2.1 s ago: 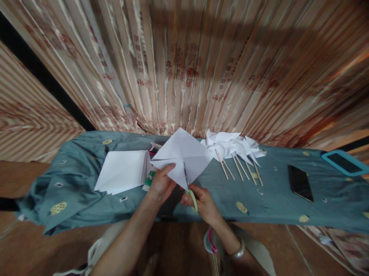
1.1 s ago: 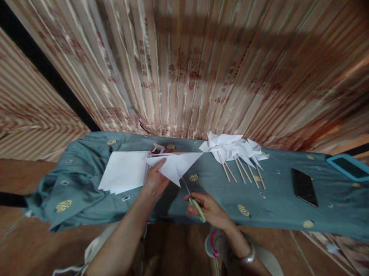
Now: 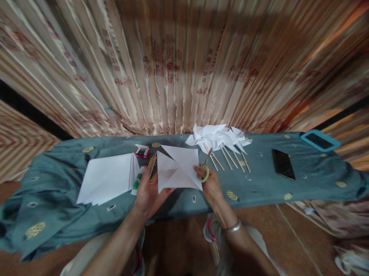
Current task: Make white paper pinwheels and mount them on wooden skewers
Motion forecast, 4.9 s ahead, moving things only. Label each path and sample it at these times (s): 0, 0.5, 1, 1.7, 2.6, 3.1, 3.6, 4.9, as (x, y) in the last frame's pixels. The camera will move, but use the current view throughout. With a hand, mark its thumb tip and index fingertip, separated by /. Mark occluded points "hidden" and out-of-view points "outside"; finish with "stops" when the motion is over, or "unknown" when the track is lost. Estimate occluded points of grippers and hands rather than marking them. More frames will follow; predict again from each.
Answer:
creased white paper square: (178, 167) (167, 164) (149, 158) (155, 160) (155, 158) (154, 159) (152, 159) (158, 161)
green-handled scissors: (205, 166) (192, 164) (176, 201) (175, 197) (175, 196) stops
left hand: (150, 163)/(169, 162) (161, 162)/(159, 155) (139, 159)/(138, 152) (147, 161)/(143, 153) (148, 162)/(144, 154) (147, 162)/(144, 155) (145, 161)/(143, 154) (152, 165)/(148, 156)
right hand: (194, 168)/(196, 168) (181, 167)/(185, 163) (169, 210)/(166, 208) (168, 207)/(165, 206) (166, 208)/(166, 204) (165, 209)/(167, 206) (164, 208)/(167, 207) (163, 205)/(167, 202)

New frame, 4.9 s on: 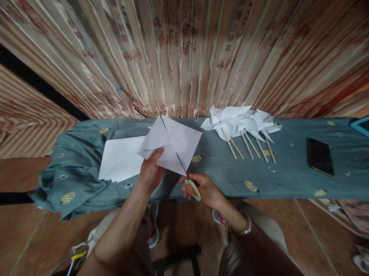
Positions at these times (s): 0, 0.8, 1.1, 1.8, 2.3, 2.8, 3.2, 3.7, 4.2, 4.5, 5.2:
creased white paper square: (171, 144) (174, 144) (174, 146) (177, 146) (177, 146) (171, 151) (196, 175) (188, 152) (168, 138) stops
green-handled scissors: (188, 179) (189, 177) (189, 177) (190, 176) (189, 177) (224, 174) (223, 163) (217, 158) (196, 181) (191, 184) (188, 182)
left hand: (166, 148)/(161, 139) (170, 151)/(165, 141) (174, 155)/(167, 143) (175, 156)/(169, 146) (175, 156)/(169, 146) (168, 158)/(163, 150) (188, 171)/(185, 164) (183, 149)/(187, 145) (159, 137)/(165, 136) stops
right hand: (177, 189)/(180, 186) (178, 186)/(179, 176) (178, 186)/(180, 172) (178, 185)/(180, 173) (179, 188)/(180, 172) (218, 179)/(213, 175) (214, 171)/(212, 165) (204, 159)/(206, 158) (190, 184)/(185, 180) (186, 192)/(179, 186) (181, 191)/(178, 186)

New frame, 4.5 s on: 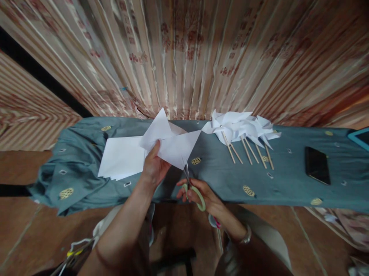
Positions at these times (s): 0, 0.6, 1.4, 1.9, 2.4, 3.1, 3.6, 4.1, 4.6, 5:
creased white paper square: (171, 140) (171, 141) (171, 140) (170, 140) (170, 139) (174, 142) (174, 144) (177, 145) stops
green-handled scissors: (190, 186) (188, 184) (188, 182) (187, 182) (187, 180) (187, 179) (186, 178) (187, 178) stops
left hand: (161, 139)/(167, 138) (161, 140)/(168, 136) (160, 140)/(169, 136) (160, 141)/(167, 136) (160, 140)/(165, 134) (164, 143)/(171, 140) (164, 143)/(171, 140) (167, 144)/(173, 143) (167, 144)/(172, 141) (169, 147)/(176, 146)
right hand: (185, 193)/(178, 187) (180, 191)/(177, 187) (179, 192)/(178, 187) (176, 193)/(179, 186) unknown

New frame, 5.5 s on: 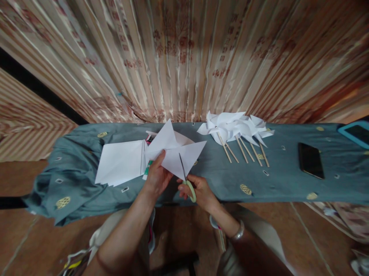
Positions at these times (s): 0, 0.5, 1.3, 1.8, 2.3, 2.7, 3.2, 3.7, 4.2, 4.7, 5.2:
creased white paper square: (175, 150) (176, 150) (176, 149) (177, 150) (177, 150) (171, 148) (179, 159) (185, 169) stops
green-handled scissors: (186, 178) (186, 178) (185, 179) (186, 179) (187, 179) (187, 187) (216, 164) stops
green and white glue stick: (148, 169) (148, 169) (148, 169) (148, 169) (148, 169) (148, 169) (148, 169) (148, 169) (148, 169) (152, 165) (156, 162)
left hand: (166, 150)/(172, 150) (167, 151)/(174, 151) (166, 150)/(172, 150) (169, 150)/(175, 151) (168, 150)/(175, 152) (160, 150)/(167, 145) (172, 158)/(173, 155) (171, 166)/(165, 148) (182, 188)/(183, 171) (163, 173)/(160, 159) (158, 165)/(155, 151)
right hand: (176, 187)/(178, 185) (176, 186)/(178, 185) (175, 187)/(177, 185) (176, 186)/(177, 185) (176, 185)/(178, 186) (180, 197)/(180, 188) (218, 173)/(222, 159) (205, 173)/(203, 162) (197, 172)/(193, 161) (196, 177)/(190, 169) (180, 179)/(174, 172)

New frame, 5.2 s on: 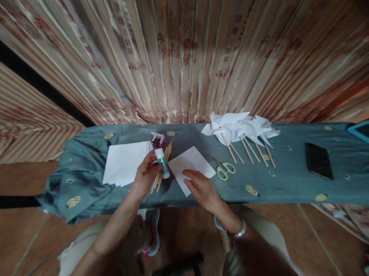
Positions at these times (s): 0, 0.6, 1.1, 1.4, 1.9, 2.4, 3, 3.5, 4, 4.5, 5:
green and white glue stick: (162, 163) (185, 174) (211, 163) (201, 161) (195, 161) (194, 161) (192, 163) (191, 164) (193, 165) (197, 164) (192, 163)
translucent glue stick cap: (166, 174) (171, 167) hidden hidden hidden hidden hidden hidden hidden hidden hidden
left hand: (164, 166)/(160, 152) (175, 168)/(174, 164) (179, 179)/(189, 176) (183, 184)/(195, 176) (184, 181)/(194, 176) (188, 179)/(196, 175) stops
right hand: (185, 179)/(179, 173) (194, 175)/(192, 173) (212, 164)/(213, 160) (201, 161)/(202, 159) (194, 164)/(196, 161) (190, 166)/(194, 164) (189, 167)/(192, 164) (188, 169)/(190, 165) (189, 170)/(191, 166) (194, 169)/(195, 164) (190, 167)/(192, 164)

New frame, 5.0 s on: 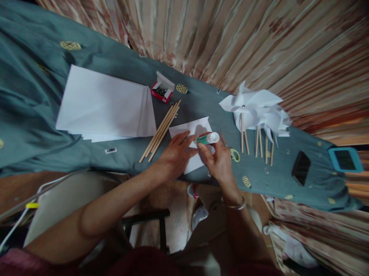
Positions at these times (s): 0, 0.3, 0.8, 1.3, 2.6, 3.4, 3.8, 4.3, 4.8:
green and white glue stick: (206, 140) (209, 138) (208, 142) (209, 140) (216, 137) (197, 138) (191, 140) (180, 140) hidden
translucent glue stick cap: hidden hidden hidden hidden (179, 138) (176, 139) (172, 137) (171, 123) hidden
left hand: (188, 155)/(198, 152) (188, 154)/(196, 153) (189, 155)/(197, 153) (188, 155)/(197, 152) (182, 128)/(192, 128) (180, 127)/(188, 126) (179, 129)/(183, 118) (179, 136)/(176, 126) unknown
right hand: (200, 143)/(201, 139) (203, 142)/(204, 138) (201, 146)/(203, 141) (201, 143)/(203, 138) (215, 139)/(212, 136) (196, 143)/(199, 134) (194, 143)/(193, 136) (184, 141)/(173, 142) (208, 148)/(202, 143)

